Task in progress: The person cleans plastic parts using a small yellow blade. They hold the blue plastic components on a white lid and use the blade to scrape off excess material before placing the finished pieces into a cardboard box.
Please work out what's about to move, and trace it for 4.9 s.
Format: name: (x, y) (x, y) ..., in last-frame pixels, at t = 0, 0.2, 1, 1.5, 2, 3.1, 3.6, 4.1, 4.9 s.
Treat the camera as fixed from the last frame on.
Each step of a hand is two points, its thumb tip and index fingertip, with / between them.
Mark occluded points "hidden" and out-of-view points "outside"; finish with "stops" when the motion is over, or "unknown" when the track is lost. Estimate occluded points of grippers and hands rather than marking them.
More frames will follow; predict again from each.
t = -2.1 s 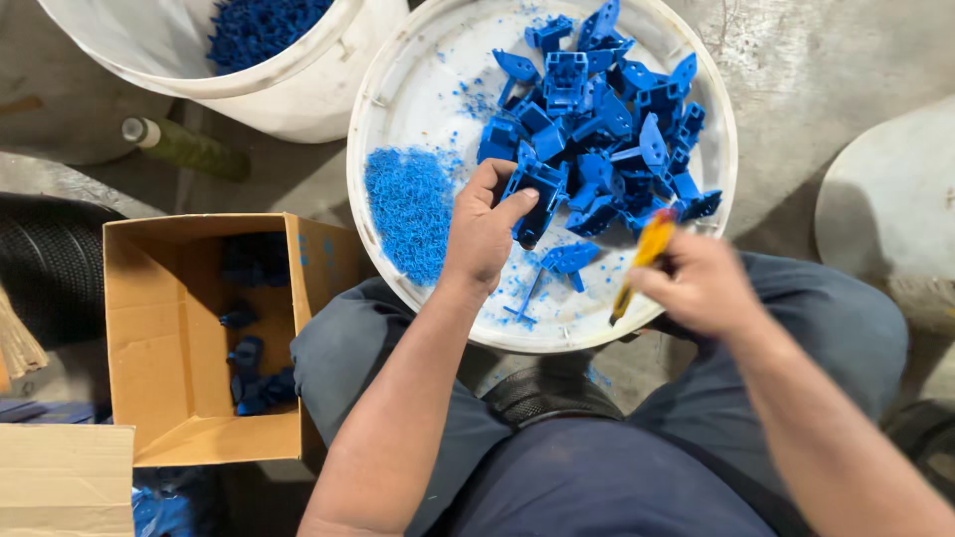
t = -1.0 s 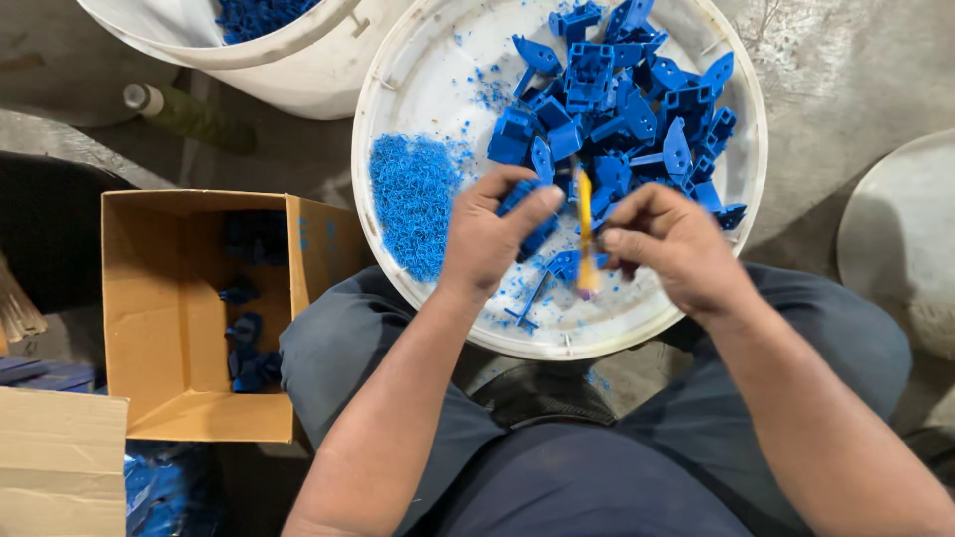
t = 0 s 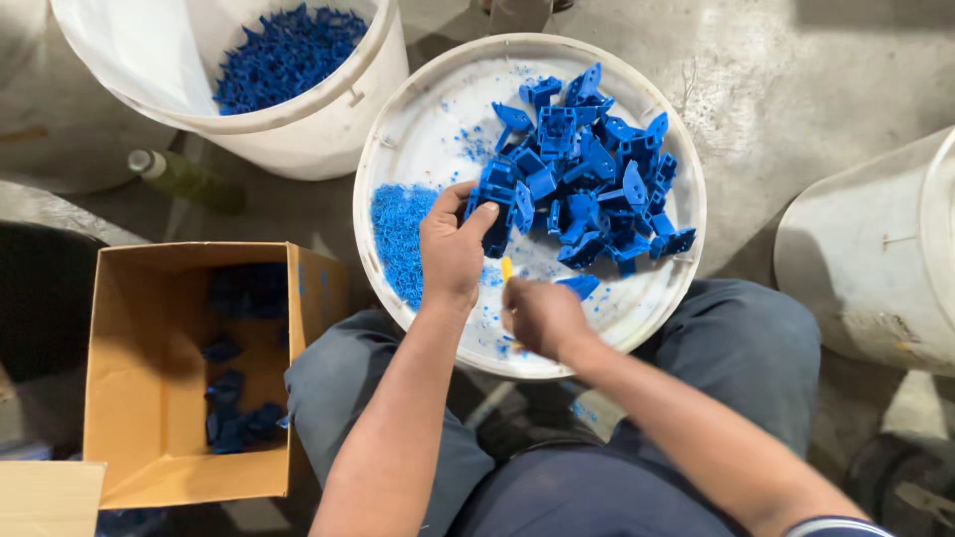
yellow utility knife: (507, 277) (555, 232) (550, 225) (563, 235) (560, 243) hidden (540, 243) stops
blue plastic bracket: (497, 204) (501, 211) (521, 253) (518, 257) (530, 264) (495, 240) (508, 254) (513, 258) (515, 260)
left hand: (494, 204)/(489, 181) (496, 203)/(493, 178) (521, 248)/(520, 232) (513, 250)/(519, 232) (528, 259)/(531, 244) (475, 203)/(478, 198) (507, 217)/(501, 194) (514, 223)/(510, 201) (513, 226)/(511, 207)
right hand: (506, 311)/(511, 305) (580, 260)/(577, 222) (560, 231)/(545, 218) (548, 246)/(543, 231) (544, 256)/(553, 242) (551, 255)/(535, 229) (497, 294)/(527, 241) (498, 299)/(536, 250) (495, 294)/(542, 253)

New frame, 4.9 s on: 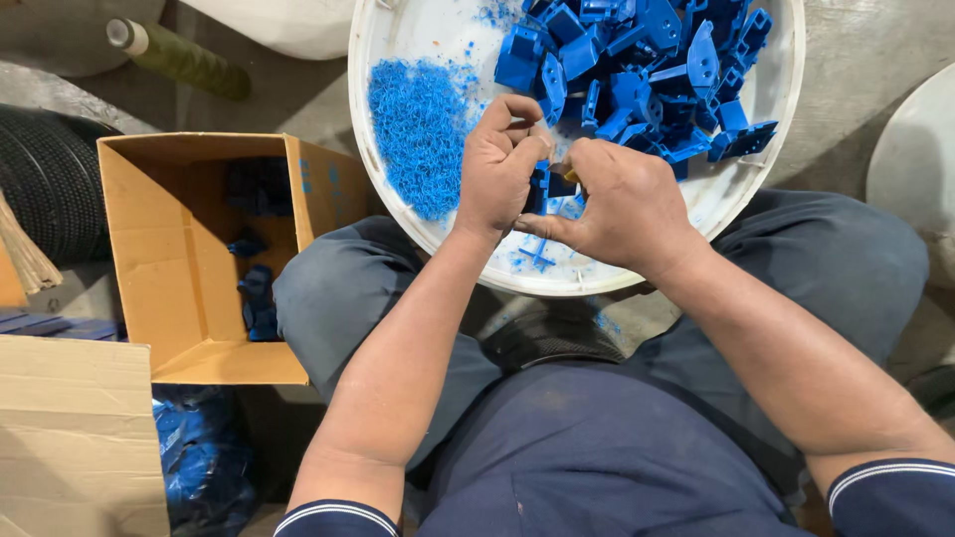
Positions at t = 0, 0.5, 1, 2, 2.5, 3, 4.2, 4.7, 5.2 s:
yellow utility knife: (570, 175) (571, 174) (565, 182) (571, 176) (572, 177) hidden (586, 180) (599, 155) (592, 151)
left hand: (542, 142)/(540, 117) (543, 136)/(541, 120) (543, 135)/(539, 121) (545, 139)/(543, 125) (546, 135)/(544, 124) (543, 133)/(540, 122) (531, 117)/(538, 115) (529, 113)/(547, 129) (533, 116)/(558, 132)
right hand: (516, 229)/(576, 179) (520, 225)/(574, 181) (516, 224)/(574, 193) (518, 222)/(571, 177) (516, 220)/(570, 175) (518, 222)/(575, 205) (545, 193)/(577, 186) (540, 218)/(585, 155) (532, 222)/(585, 153)

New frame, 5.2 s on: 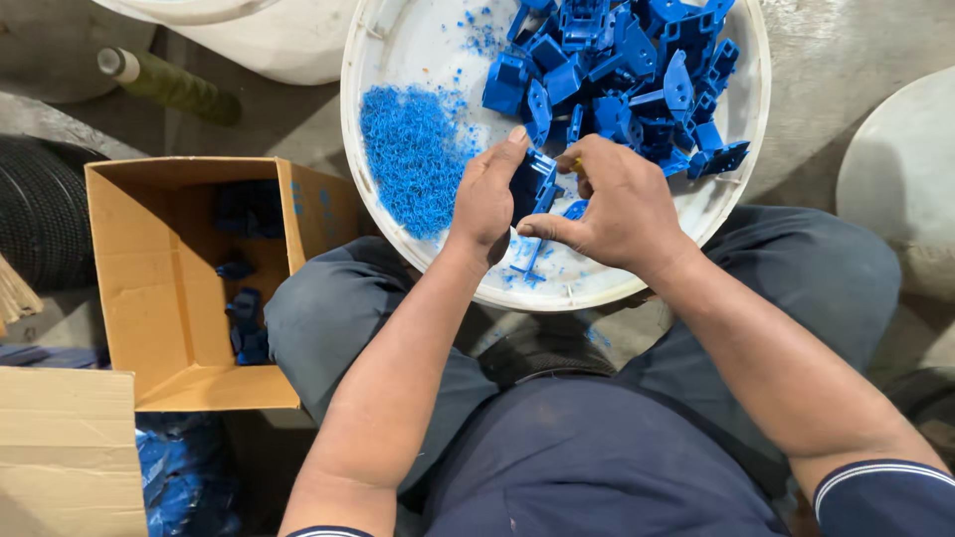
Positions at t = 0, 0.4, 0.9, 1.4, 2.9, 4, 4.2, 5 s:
yellow utility knife: (576, 167) (575, 172) hidden hidden (613, 187) (545, 188) (544, 187) hidden
blue plastic bracket: (534, 185) (537, 186) (537, 184) (539, 186) (543, 158) (517, 175) stops
left hand: (517, 134)/(541, 149) (520, 134)/(544, 151) (526, 132)/(546, 155) (529, 132)/(540, 169) (536, 153)/(535, 149) (508, 115)/(504, 150) stops
right hand: (519, 236)/(568, 169) (518, 236)/(572, 178) (515, 238)/(571, 182) (524, 220)/(567, 203) (533, 191)/(581, 201) (533, 194)/(535, 181) (536, 193)/(538, 183) (558, 159)/(549, 151)

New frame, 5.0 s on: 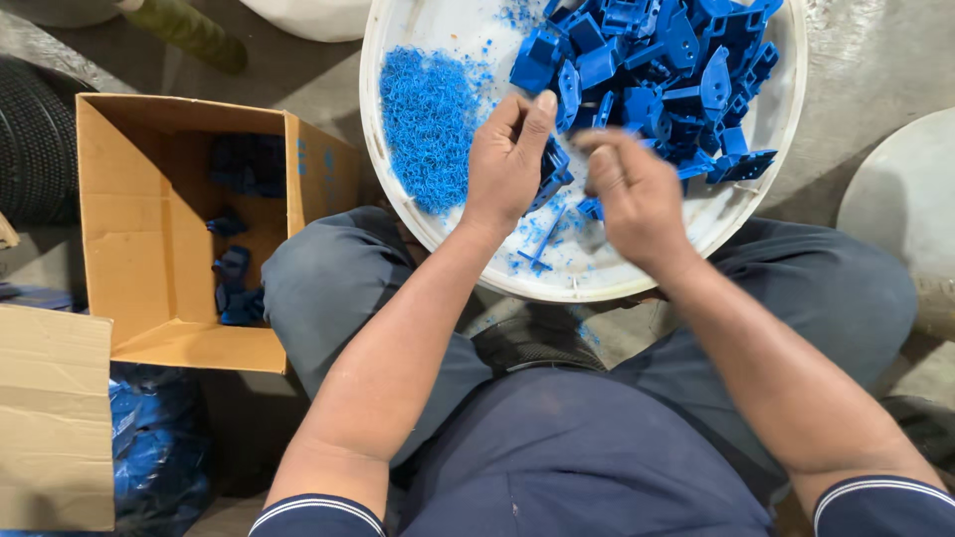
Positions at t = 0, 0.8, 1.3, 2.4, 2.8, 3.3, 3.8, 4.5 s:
yellow utility knife: hidden (599, 169) (594, 166) (589, 192) (636, 193) (595, 179) (587, 191) (607, 161)
blue plastic bracket: (551, 169) (564, 174) (566, 169) (561, 180) (565, 170) (560, 164) (558, 156) (559, 150)
left hand: (548, 101)/(545, 136) (573, 116)/(566, 149) (580, 114)/(570, 147) (572, 123)/(566, 152) (575, 122)/(566, 139) (570, 110)/(564, 139) (562, 108)/(565, 122) (567, 113)/(560, 118)
right hand: (593, 153)/(584, 145) (544, 229)/(594, 173) (540, 233)/(592, 179) (545, 226)/(592, 197) (544, 217)/(587, 201) (544, 212)/(596, 189) (545, 204)/(578, 191) (561, 193)/(598, 159)

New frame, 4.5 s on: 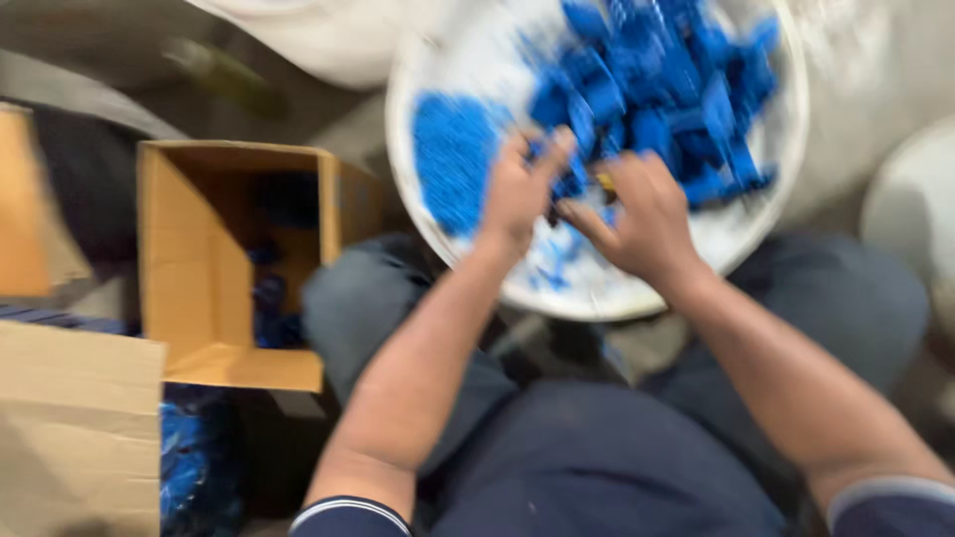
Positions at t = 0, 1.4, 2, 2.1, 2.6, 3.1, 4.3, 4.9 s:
yellow utility knife: (604, 180) (592, 178) (590, 179) (590, 183) (584, 211) (600, 180) (589, 162) (589, 185)
left hand: (565, 139)/(560, 144) (557, 129)/(549, 146) (559, 131)/(549, 150) (562, 133)/(550, 149) (561, 127)/(550, 133) (553, 131)/(542, 128) (563, 136)/(561, 149) (556, 134)/(552, 150)
right hand: (563, 213)/(596, 179) (549, 206)/(597, 186) (548, 209)/(588, 184) (547, 213)/(588, 186) (543, 223)/(585, 222) (559, 192)/(600, 197) (592, 159)/(605, 160) (587, 187)/(611, 180)

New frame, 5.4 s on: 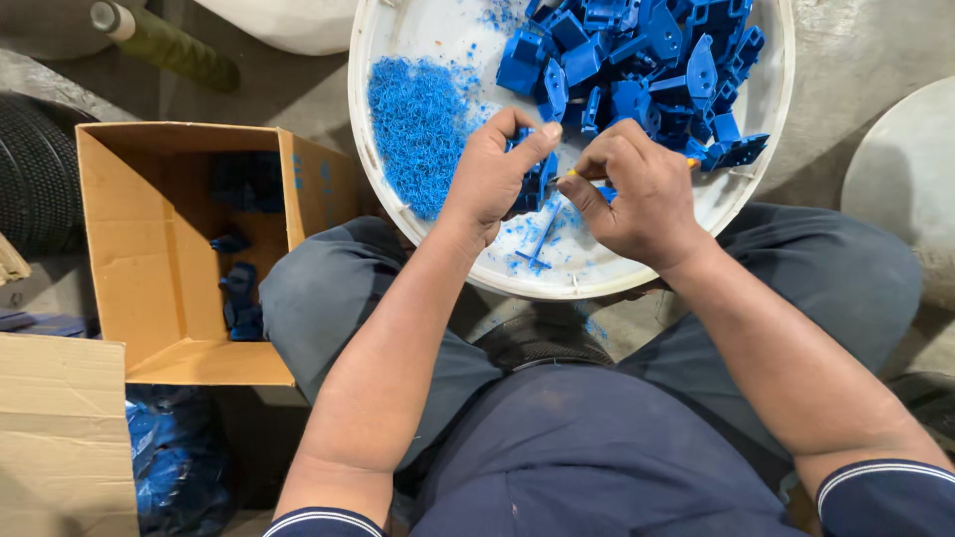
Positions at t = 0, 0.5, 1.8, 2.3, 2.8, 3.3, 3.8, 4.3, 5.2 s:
yellow utility knife: (609, 170) hidden (570, 179) (574, 201) (589, 189) (576, 186) (589, 209) (572, 200) (589, 191)
blue plastic bracket: (536, 178) (526, 153) (537, 167) (535, 162) (540, 201) (544, 215) (519, 203) (520, 222) (523, 213)
left hand: (554, 132)/(543, 144) (516, 103)/(513, 118) (522, 104)/(521, 138) (515, 112)/(522, 121) (541, 160)/(511, 168) (543, 183)/(537, 182) (516, 166)/(515, 170) (519, 192)/(514, 190) (517, 177)/(513, 178)
right hand: (555, 182)/(588, 166) (547, 209)/(555, 198) (528, 212)/(571, 182) (531, 214)/(586, 213) (563, 203)/(573, 207) (559, 191)/(563, 212) (588, 221)/(577, 200) (575, 208)/(561, 191) (589, 200)/(577, 181)

